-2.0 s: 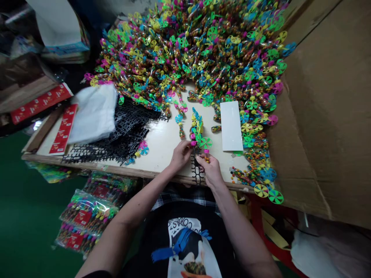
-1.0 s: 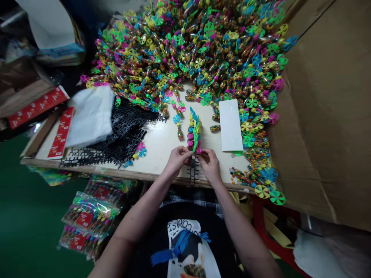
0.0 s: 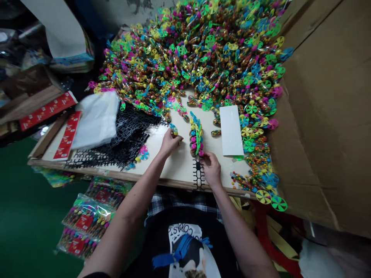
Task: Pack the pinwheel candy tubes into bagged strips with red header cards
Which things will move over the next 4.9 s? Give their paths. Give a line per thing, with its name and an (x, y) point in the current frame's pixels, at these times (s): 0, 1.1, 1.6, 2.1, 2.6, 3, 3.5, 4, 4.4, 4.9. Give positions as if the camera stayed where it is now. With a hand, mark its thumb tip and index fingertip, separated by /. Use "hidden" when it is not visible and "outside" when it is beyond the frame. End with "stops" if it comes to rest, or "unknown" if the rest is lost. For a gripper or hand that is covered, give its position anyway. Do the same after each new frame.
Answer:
candy tube with blue pinwheel and yellow cap: (175, 134) (190, 154) (196, 152) (186, 151) (186, 151) (186, 151) (186, 151) hidden hidden hidden
candy tube with blue pinwheel and yellow cap: hidden hidden hidden hidden hidden hidden hidden (168, 123) (155, 120) (139, 139)
left hand: (182, 139)/(179, 136) (191, 160)/(194, 153) (194, 160)/(199, 154) (175, 140)/(182, 138) (163, 88)/(154, 82) (179, 102)/(174, 97) (174, 120)/(172, 121) (175, 123)/(173, 130) (165, 121)/(166, 114) (144, 141)/(146, 142)
right hand: (202, 159)/(201, 155) (200, 158)/(200, 154) (202, 160)/(200, 154) (219, 123)/(217, 120) (205, 80)/(212, 77) (195, 100)/(194, 95) (211, 104)/(208, 102) (181, 117)/(171, 113) (163, 125)/(160, 123) (178, 111)/(176, 114)

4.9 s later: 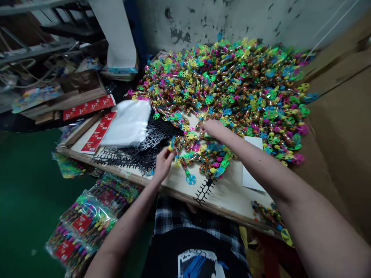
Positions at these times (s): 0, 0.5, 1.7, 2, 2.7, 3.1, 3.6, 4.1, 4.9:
black plastic holder strip with candy tubes: (216, 171) (216, 171) (216, 171) (216, 171) (228, 163) (227, 165) (228, 166) (228, 166) (231, 171)
candy tube with blue pinwheel and yellow cap: (171, 149) (177, 160) (203, 182) (209, 175) (218, 174) (217, 175) (219, 176) (219, 171) (226, 178)
left hand: (176, 152)/(176, 153) (178, 162)/(181, 162) (210, 186)/(204, 191) (216, 178)/(212, 183) (231, 176)/(221, 183) (230, 178)/(220, 183) (233, 181)/(222, 185) (223, 175)/(218, 176) (225, 183)/(225, 179)

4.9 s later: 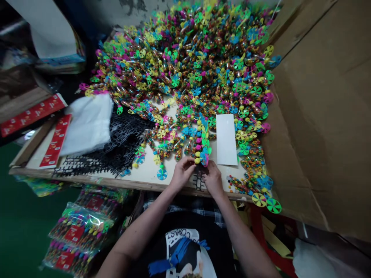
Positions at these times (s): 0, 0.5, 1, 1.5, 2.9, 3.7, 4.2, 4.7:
black plastic holder strip with candy tubes: (201, 153) (198, 158) (198, 158) (198, 158) (203, 163) (200, 150) stops
candy tube with blue pinwheel and yellow cap: (198, 161) (195, 169) (195, 169) (195, 169) hidden hidden hidden hidden
candy tube with pink pinwheel: (206, 161) (202, 171) (202, 171) (202, 171) hidden hidden hidden hidden
candy tube with yellow pinwheel and yellow cap: hidden hidden (167, 141) (169, 149) (196, 177) (190, 164) (192, 162) (198, 165)
candy tube with yellow pinwheel and blue cap: hidden hidden (203, 109) (201, 98) (231, 166) (205, 163) stops
left hand: (197, 166)/(197, 162) (173, 154)/(175, 150) (167, 145)/(167, 139) (172, 153)/(171, 151) (208, 182)/(201, 182) (202, 168)/(196, 169) (195, 168)/(193, 161) (200, 170)/(196, 165)
right hand: (202, 169)/(199, 162) (219, 159)/(215, 154) (203, 110)/(199, 110) (201, 101)/(199, 98) (227, 168)/(226, 166) (202, 170)/(202, 165) stops

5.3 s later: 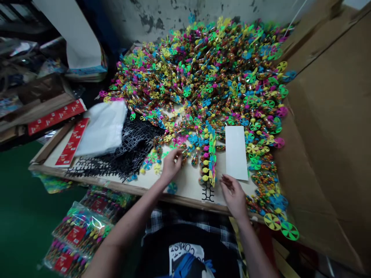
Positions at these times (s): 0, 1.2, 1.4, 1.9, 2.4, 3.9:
candy tube with pink pinwheel and blue cap: hidden (168, 127) (174, 126) (166, 134) (174, 167) (177, 173)
left hand: (182, 155)/(186, 152) (175, 129)/(171, 130) (177, 132)/(173, 131) (172, 139)/(170, 140) (177, 173)/(178, 173) (178, 176)/(179, 178)
right hand: (221, 181)/(221, 175) (236, 173)/(233, 170) (237, 177)/(234, 174) (242, 182)/(238, 177) (208, 196)/(202, 186) (226, 200)/(225, 192)

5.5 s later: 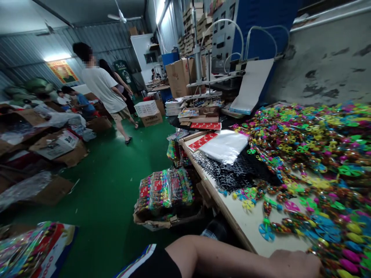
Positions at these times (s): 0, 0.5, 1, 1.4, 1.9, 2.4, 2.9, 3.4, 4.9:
black plastic holder strip with candy tubes: (355, 255) (355, 255) (348, 270) outside outside outside outside outside outside
candy tube with pink pinwheel and blue cap: hidden (308, 236) (299, 260) (294, 255) outside outside outside outside outside
left hand: outside/(318, 276) (320, 272)/(306, 252) (287, 261)/(290, 259) (287, 261)/(286, 257) outside outside outside/(337, 263) (316, 248)/(324, 242) (305, 225)/(296, 216)

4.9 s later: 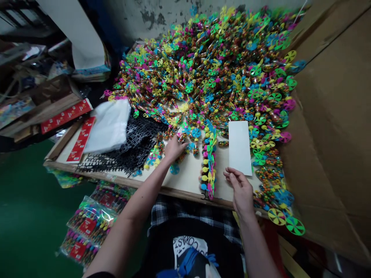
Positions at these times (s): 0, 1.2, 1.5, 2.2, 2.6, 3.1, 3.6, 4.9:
candy tube with blue pinwheel and yellow cap: hidden (220, 200) (215, 196) (212, 193) (213, 191) stops
candy tube with green pinwheel: (180, 137) (196, 192) (196, 193) (199, 191) (188, 182) (194, 182) (203, 190) (205, 187)
left hand: (186, 144)/(181, 142) (207, 198)/(201, 199) (209, 195)/(198, 198) (211, 193)/(200, 193) (187, 182)/(189, 171) (189, 176)/(191, 176) (203, 198)/(201, 195) (205, 194)/(206, 191)
right hand: (230, 173)/(227, 170) (219, 206)/(218, 199) (213, 201)/(213, 196) (213, 198)/(211, 194) (213, 196)/(213, 192) stops

